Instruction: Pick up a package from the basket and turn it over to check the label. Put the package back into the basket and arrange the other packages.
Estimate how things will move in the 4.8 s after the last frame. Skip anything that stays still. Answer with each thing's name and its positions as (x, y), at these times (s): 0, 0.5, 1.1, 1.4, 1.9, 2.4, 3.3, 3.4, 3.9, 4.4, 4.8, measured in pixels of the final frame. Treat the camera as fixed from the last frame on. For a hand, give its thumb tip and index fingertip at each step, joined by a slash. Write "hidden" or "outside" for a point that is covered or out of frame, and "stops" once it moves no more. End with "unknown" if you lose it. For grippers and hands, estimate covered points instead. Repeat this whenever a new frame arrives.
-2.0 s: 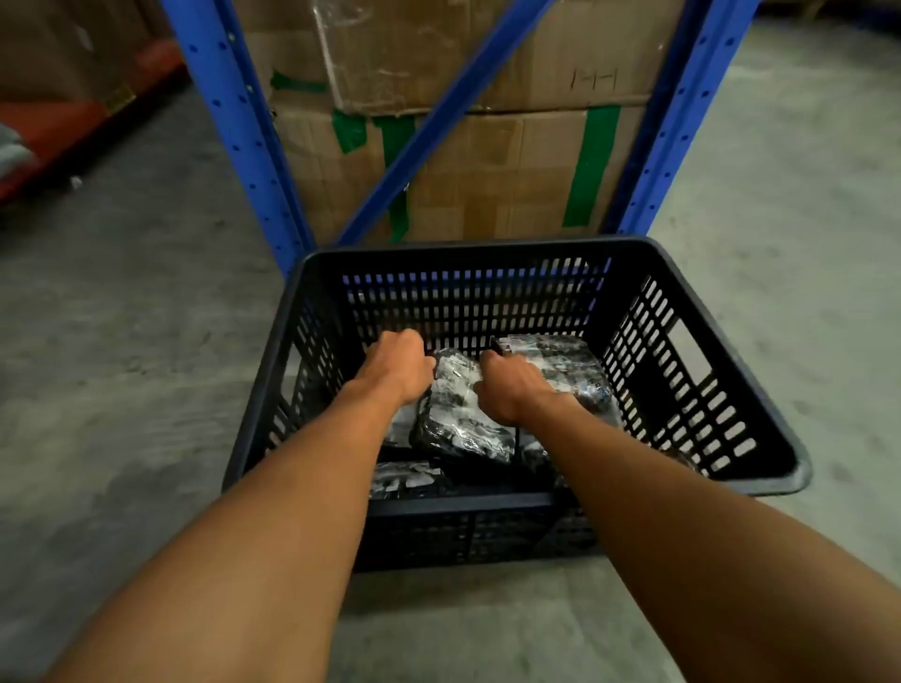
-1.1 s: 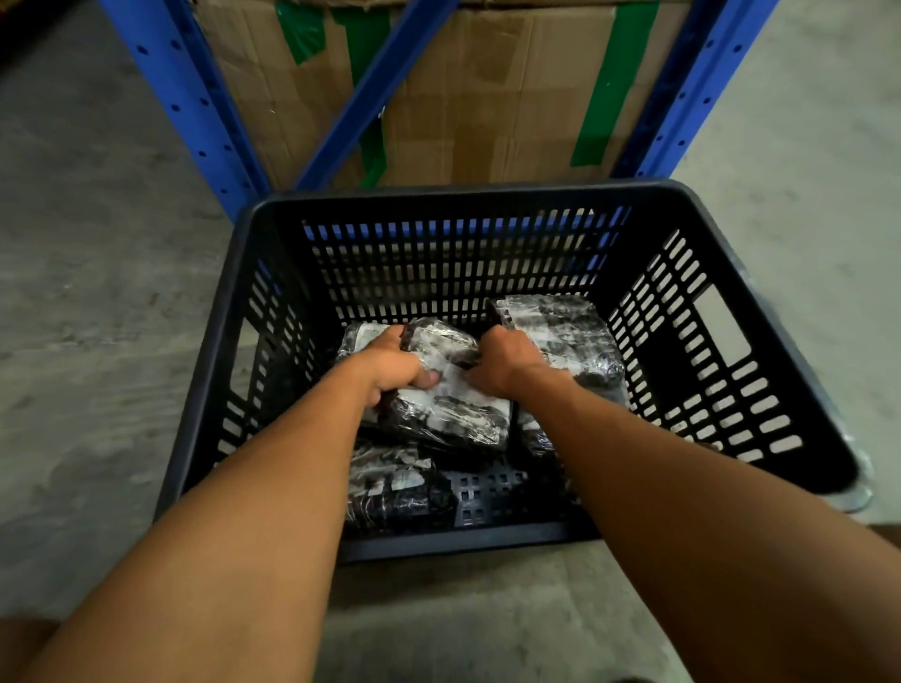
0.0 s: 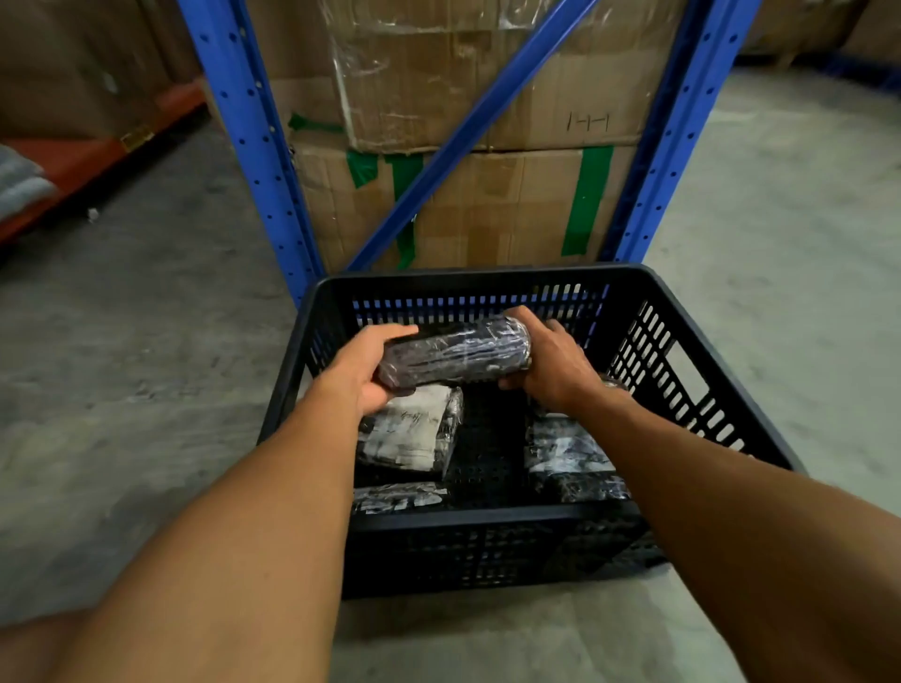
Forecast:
black plastic-wrapped package with white label: (455, 353) (464, 372) (486, 398) (461, 368) (484, 405) (449, 405) (409, 426) (409, 427) (406, 416) stops
black plastic-wrapped package with white label: (410, 428) (410, 428) (410, 428) (410, 428) (410, 428) hidden hidden hidden (410, 444) (444, 393) (469, 370)
left hand: (423, 335)/(427, 340) (428, 393)/(418, 319) (465, 416)/(459, 386) (454, 383)/(419, 380) (469, 413)/(431, 401) (444, 423)/(417, 411) (387, 401)/(379, 417) (387, 402)/(375, 418) (383, 400)/(387, 411) stops
right hand: (504, 386)/(497, 328) (499, 372)/(503, 367) (490, 368)/(473, 334) (465, 373)/(500, 372) (490, 412)/(521, 418) (471, 413)/(477, 409) (460, 429)/(459, 443) (454, 428)/(455, 439) (447, 398)/(444, 418) (450, 391)/(449, 408) (479, 364)/(489, 345)

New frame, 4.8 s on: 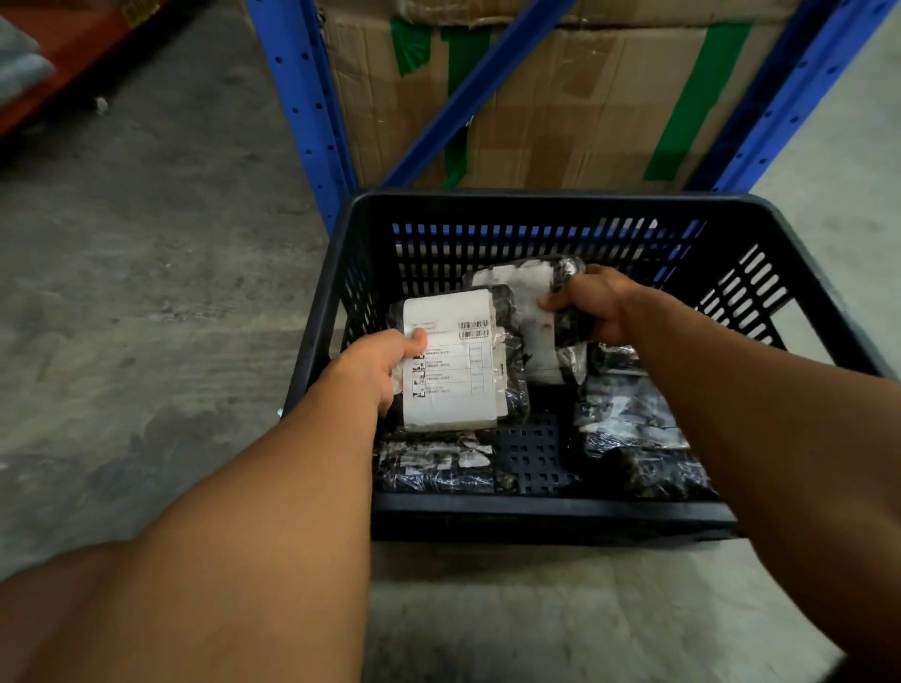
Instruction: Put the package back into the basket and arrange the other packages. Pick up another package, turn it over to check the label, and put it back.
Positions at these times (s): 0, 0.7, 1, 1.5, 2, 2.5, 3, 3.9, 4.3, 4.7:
black plastic-wrapped package with white label: (455, 359) (457, 366) (468, 368) (475, 357) (459, 363) (452, 367) (449, 368) (453, 382) stops
black plastic-wrapped package with white label: (531, 318) (611, 274) (596, 250) (657, 316) (657, 316) (657, 316) (657, 316) (646, 340) (556, 331) (474, 321)
left hand: (433, 342)/(434, 350) (434, 343)/(423, 362) (446, 343)/(438, 357) (451, 338)/(443, 350) (431, 343)/(432, 356) (417, 349)/(413, 356) (410, 368)/(412, 361) (576, 376)/(576, 337) (496, 304)/(474, 305) (463, 339)/(451, 329)
right hand: (537, 310)/(548, 287) (624, 233)/(642, 211) (571, 282)/(588, 216) (553, 324)/(548, 307) (484, 360)/(500, 378) (480, 375)/(490, 390) (485, 398)/(497, 408) (671, 319)/(665, 356) (556, 305)/(576, 288) (495, 265)/(557, 264)

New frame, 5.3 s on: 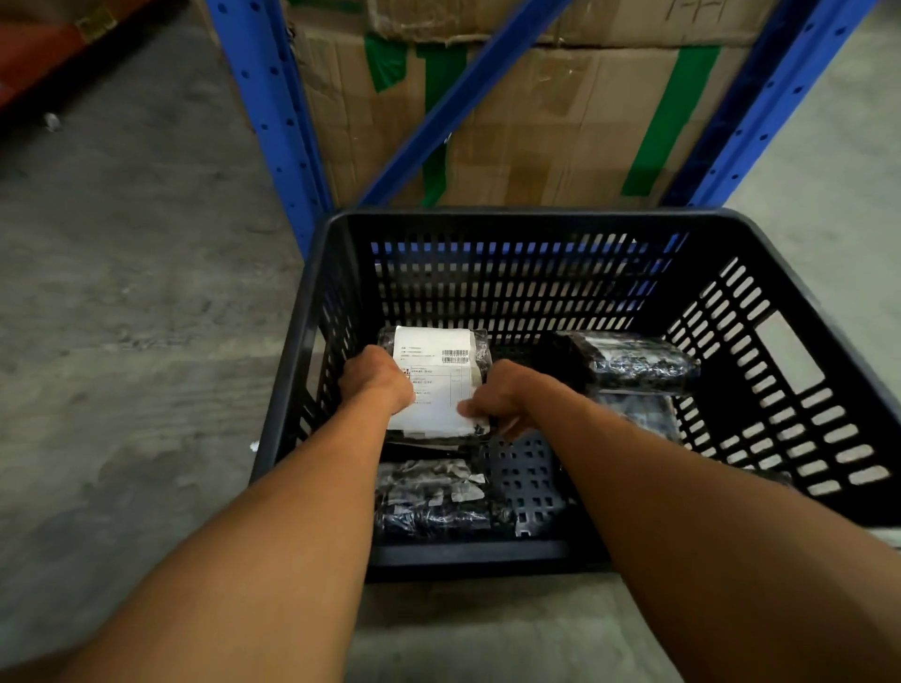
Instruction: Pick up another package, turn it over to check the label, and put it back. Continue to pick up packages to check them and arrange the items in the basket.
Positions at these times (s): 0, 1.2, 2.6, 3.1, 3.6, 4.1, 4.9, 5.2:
black plastic-wrapped package with white label: (434, 383) (449, 424) stops
black plastic-wrapped package with white label: (625, 362) (601, 315) (431, 355) stops
black plastic-wrapped package with white label: (636, 417) (636, 417) (636, 417) (636, 417) (630, 427) (609, 384) (629, 355) (620, 382)
left hand: (399, 395)/(384, 379) (582, 254)/(570, 258) (405, 360)/(389, 346) (509, 347)/(509, 326) (603, 416)/(571, 405) (549, 353)/(555, 361) (603, 336)/(563, 366) (599, 377)/(592, 372)
right hand: (458, 409)/(480, 416) (623, 300)/(658, 284) (448, 358)/(479, 361) (612, 379)/(627, 385) (638, 401)/(628, 404) (641, 348)/(643, 354) (640, 351)/(651, 331) (637, 384)/(639, 384)

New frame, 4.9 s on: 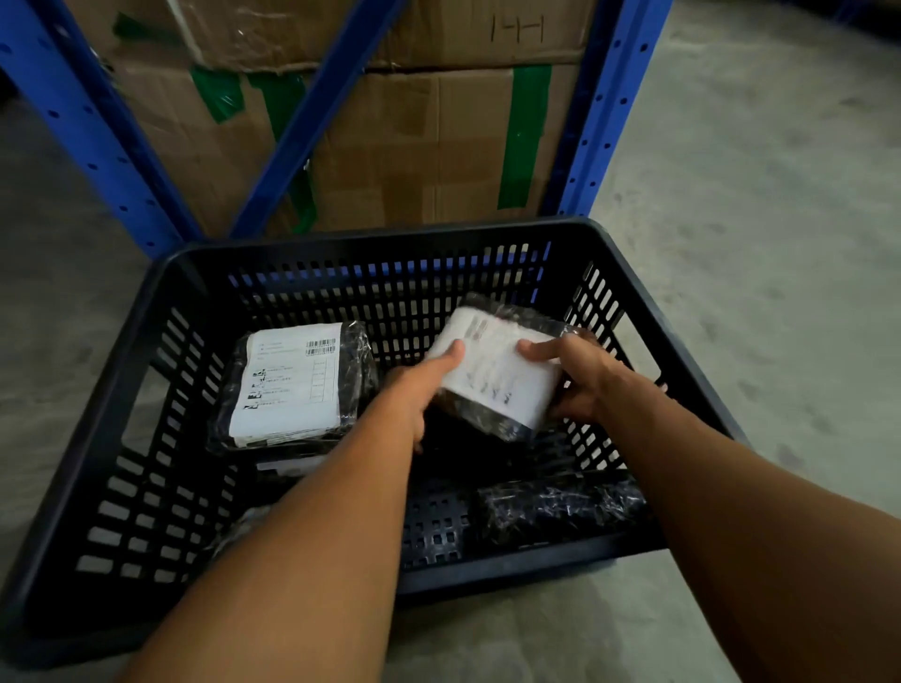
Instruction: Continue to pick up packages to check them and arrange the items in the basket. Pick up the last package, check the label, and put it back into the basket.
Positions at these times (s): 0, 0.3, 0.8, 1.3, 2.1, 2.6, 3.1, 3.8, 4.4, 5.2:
black plastic-wrapped package with white label: (498, 366) (491, 394) (502, 432) (492, 415) (500, 443) (506, 468) (506, 468) hidden hidden hidden
black plastic-wrapped package with white label: (560, 508) (560, 508) (560, 508) (560, 508) (500, 431) (506, 367) (496, 394) (512, 431) stops
black plastic-wrapped package with white label: (242, 530) (242, 530) (242, 530) (242, 530) (242, 530) (242, 530) (242, 530) (242, 530) (343, 519) (473, 316)
left hand: (474, 349)/(449, 382) (476, 390)/(473, 385) (457, 437)/(446, 425) (453, 422)/(441, 422) (465, 347)/(450, 385) (471, 330)/(448, 343) (464, 392)/(453, 391) (229, 487)/(228, 476) (332, 474)/(315, 487) (423, 201)/(420, 262)
right hand: (511, 361)/(532, 338) (510, 393)/(524, 392) (509, 424)/(519, 405) (515, 417)/(528, 407) (517, 319)/(537, 382) (520, 317)/(543, 335) (507, 375)/(528, 381) (372, 477)/(398, 504) (402, 469)/(423, 509) (559, 218)/(565, 298)

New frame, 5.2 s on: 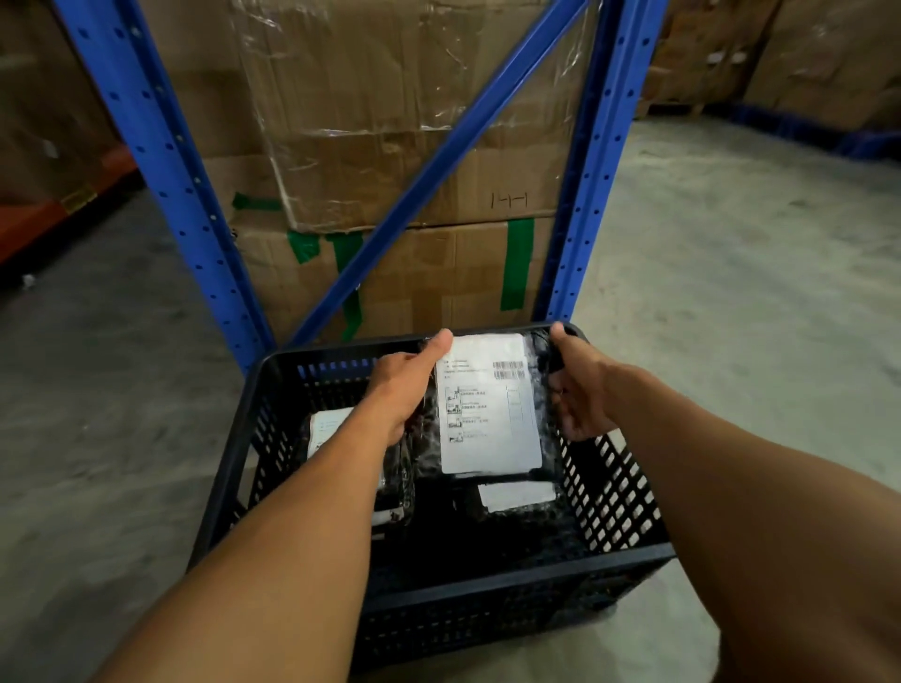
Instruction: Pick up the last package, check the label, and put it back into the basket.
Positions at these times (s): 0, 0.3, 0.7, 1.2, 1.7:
black plastic-wrapped package with white label: (487, 406) (500, 391) (509, 419) (500, 418) (506, 435)
left hand: (451, 327)/(446, 362) (477, 379)/(451, 374) (491, 433)/(451, 422) (478, 433)/(454, 424) (482, 448)/(465, 441)
right hand: (542, 332)/(549, 388) (507, 369)/(518, 386) (521, 416)/(535, 429) (513, 420)/(535, 435) (521, 432)/(544, 442)

